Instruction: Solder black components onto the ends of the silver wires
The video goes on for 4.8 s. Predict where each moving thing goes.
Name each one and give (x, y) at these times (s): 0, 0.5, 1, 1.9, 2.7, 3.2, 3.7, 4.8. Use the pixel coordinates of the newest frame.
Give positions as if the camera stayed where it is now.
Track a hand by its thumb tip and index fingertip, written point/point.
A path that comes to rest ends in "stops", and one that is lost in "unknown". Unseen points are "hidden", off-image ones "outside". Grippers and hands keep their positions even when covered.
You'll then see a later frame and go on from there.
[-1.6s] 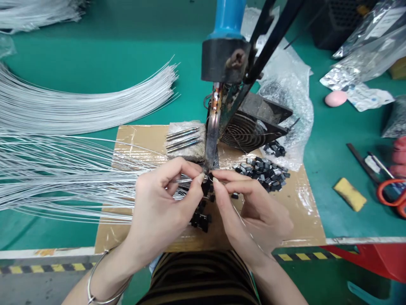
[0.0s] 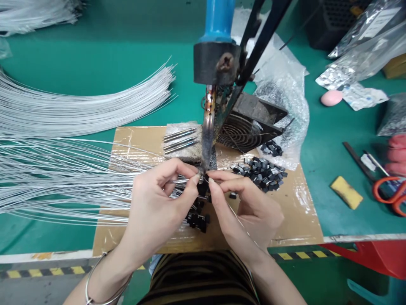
left hand: (198, 179)/(197, 183) (198, 179)/(198, 183) (197, 179)/(196, 181) (199, 178)/(200, 183) (199, 180)/(198, 185) (200, 178)/(197, 184) (200, 177)/(196, 183) (194, 183)/(188, 186)
right hand: (212, 189)/(214, 192) (213, 188)/(214, 190) (213, 185)/(215, 192) (212, 186)/(214, 189) (212, 188)/(213, 190) (212, 186)/(214, 189) (211, 187)/(213, 189) (221, 192)/(224, 191)

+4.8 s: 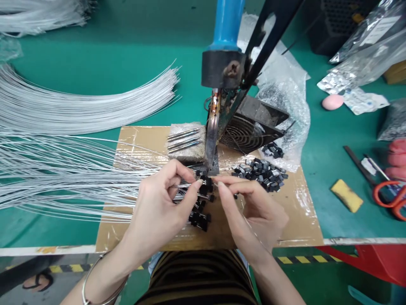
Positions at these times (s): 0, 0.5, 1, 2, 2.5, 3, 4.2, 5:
yellow sponge: (347, 196) (347, 196) (347, 196) (347, 196) (347, 196) (347, 189) (208, 179) (331, 181)
thin solder wire: (247, 220) hidden hidden hidden hidden hidden (251, 202) (297, 204)
silver wire with black component: (184, 186) (178, 195) (173, 198) (176, 198) (174, 195) (173, 193) (180, 185) (177, 195)
left hand: (197, 182)/(191, 185) (188, 197)/(187, 199) (183, 200)/(183, 202) (187, 199)/(185, 205) unknown

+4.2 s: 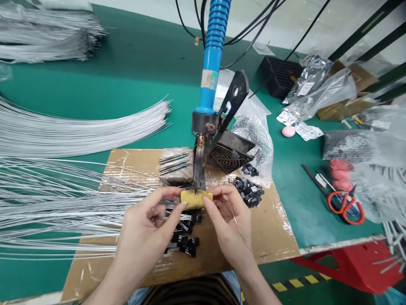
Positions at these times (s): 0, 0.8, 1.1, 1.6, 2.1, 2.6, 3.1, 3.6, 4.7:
yellow sponge: (196, 199) (297, 196) stops
thin solder wire: (234, 218) (271, 216) (286, 216) (224, 211) (227, 230) (225, 226) stops
silver wire with black component: (170, 207) (166, 217) (167, 214) (173, 211) (177, 205) (177, 201) stops
left hand: (185, 202)/(181, 195) (177, 212)/(178, 220) (179, 212)/(177, 219) (186, 206)/(183, 212) (189, 203)/(188, 209) (189, 199)/(187, 205) (191, 196)/(191, 200) stops
right hand: (206, 198)/(210, 197) (336, 203)/(327, 201) (295, 216)/(275, 201) (235, 218)/(229, 228) (211, 215)/(214, 218) (208, 210)/(214, 216) stops

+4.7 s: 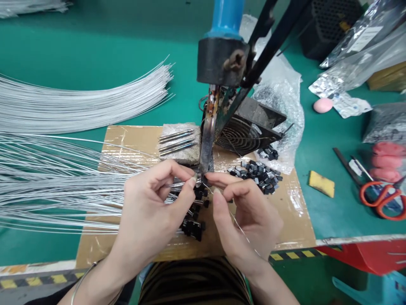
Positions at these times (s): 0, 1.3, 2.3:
thin solder wire: (235, 219) (294, 212) hidden
bundle of silver wires with black ends: (77, 185) (27, 198) (39, 202)
left hand: (196, 182)/(194, 185) (154, 226)/(136, 156) (157, 187)/(158, 153)
right hand: (214, 198)/(220, 206) (311, 207)/(283, 203) (207, 222)/(206, 187)

